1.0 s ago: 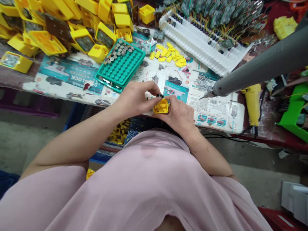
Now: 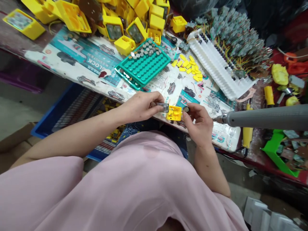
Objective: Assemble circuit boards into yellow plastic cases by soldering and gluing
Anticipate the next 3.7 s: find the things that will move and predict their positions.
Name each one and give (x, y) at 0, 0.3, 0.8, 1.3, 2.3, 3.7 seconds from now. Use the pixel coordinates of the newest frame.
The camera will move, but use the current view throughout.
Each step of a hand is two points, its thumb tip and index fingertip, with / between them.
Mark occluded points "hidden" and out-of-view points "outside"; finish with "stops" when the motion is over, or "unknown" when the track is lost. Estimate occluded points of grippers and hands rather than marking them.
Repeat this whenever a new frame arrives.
yellow soldering iron with display: (247, 132) (247, 132) (247, 132) (247, 132) (247, 132) (281, 160)
small circuit board with wires: (163, 107) (168, 108) (170, 109) (170, 110) (162, 103) hidden
small round black buzzer: (186, 110) (182, 112) hidden hidden (182, 112) (190, 104)
left hand: (162, 108)/(163, 105) (166, 104)/(171, 103) (168, 105)/(173, 104) (169, 105)/(174, 104) (165, 103)/(168, 98) (189, 120)/(186, 122)
right hand: (184, 114)/(185, 106) (175, 115)/(177, 111) (174, 114)/(171, 115) (176, 114)/(171, 116) (184, 114)/(179, 108) (250, 154)/(250, 152)

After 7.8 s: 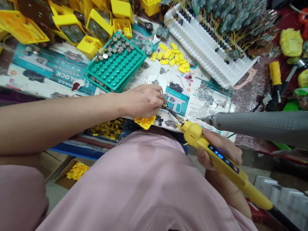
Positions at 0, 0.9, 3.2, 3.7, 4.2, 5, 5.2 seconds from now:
yellow soldering iron with display: (219, 158) (206, 162) outside outside outside outside outside
right hand: (199, 145)/(201, 130) (189, 144)/(189, 131) outside outside outside outside outside

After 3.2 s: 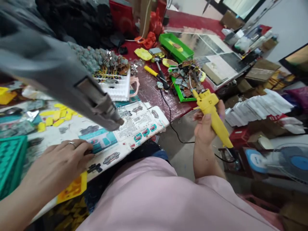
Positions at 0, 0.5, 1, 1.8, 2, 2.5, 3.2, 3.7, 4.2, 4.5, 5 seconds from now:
yellow soldering iron with display: (212, 114) (212, 103) (211, 91) (209, 80) (206, 84) (194, 91) (194, 102) (186, 103) (182, 100) (188, 104) (181, 112)
small circuit board with wires: hidden hidden hidden hidden hidden hidden hidden (168, 104) (168, 105) (164, 106) (158, 109)
small round black buzzer: hidden hidden hidden hidden hidden hidden (167, 105) (165, 107) (170, 111) (165, 111) (169, 113)
right hand: (203, 117)/(221, 101) (206, 100)/(213, 91) (204, 89)/(208, 83) (199, 78)/(207, 70) (196, 83)/(204, 75) (183, 93)/(191, 83) (181, 106)/(190, 96) (174, 106)/(180, 97) (171, 103)/(176, 93) (172, 110)/(186, 97) (168, 118)/(176, 105)

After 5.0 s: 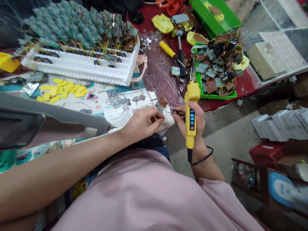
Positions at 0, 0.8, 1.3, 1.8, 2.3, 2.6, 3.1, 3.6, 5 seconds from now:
yellow soldering iron with display: (192, 114) (173, 106) (218, 128) (209, 157) (199, 150) (200, 150) (196, 151) (234, 147) hidden
small round black buzzer: (175, 112) (157, 109) (156, 112) (156, 114) (156, 114) (155, 114) (155, 114) hidden (86, 185)
left hand: (162, 119)/(165, 121) (148, 114)/(146, 116) (152, 120)/(150, 123) (153, 121)/(150, 124) (153, 121)/(151, 123) (152, 120)/(150, 123) (152, 120)/(150, 123) (158, 109)/(156, 110) (88, 185)/(94, 181)
right hand: (172, 118)/(186, 104) (157, 112)/(165, 95) (207, 131)/(216, 101) (192, 155)/(191, 139) (181, 148)/(184, 134) (183, 146)/(184, 133) (179, 147)/(179, 133) (228, 143)/(230, 130) unknown

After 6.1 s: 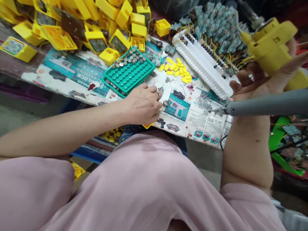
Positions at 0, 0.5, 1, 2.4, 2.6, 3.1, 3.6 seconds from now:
yellow soldering iron with display: (279, 56) (236, 69) (236, 104) hidden (229, 104) (230, 106) (222, 110)
small round black buzzer: (166, 103) (165, 103) (165, 103) (167, 89) stops
left hand: (158, 113)/(153, 111) (152, 111)/(148, 111) (158, 102)/(157, 105) (158, 100)/(155, 102) (155, 108)/(150, 106) (159, 96)/(159, 99) (161, 94)/(160, 97)
right hand: (293, 57)/(271, 38) (261, 65)/(228, 55) (245, 102)/(231, 92) unknown

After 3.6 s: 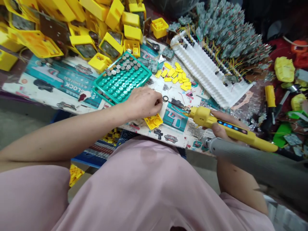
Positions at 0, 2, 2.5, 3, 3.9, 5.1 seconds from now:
yellow soldering iron with display: (224, 126) (219, 128) (221, 128) (223, 127) (225, 134) (220, 139)
right hand: (210, 125)/(211, 114) (204, 128)/(204, 114) unknown

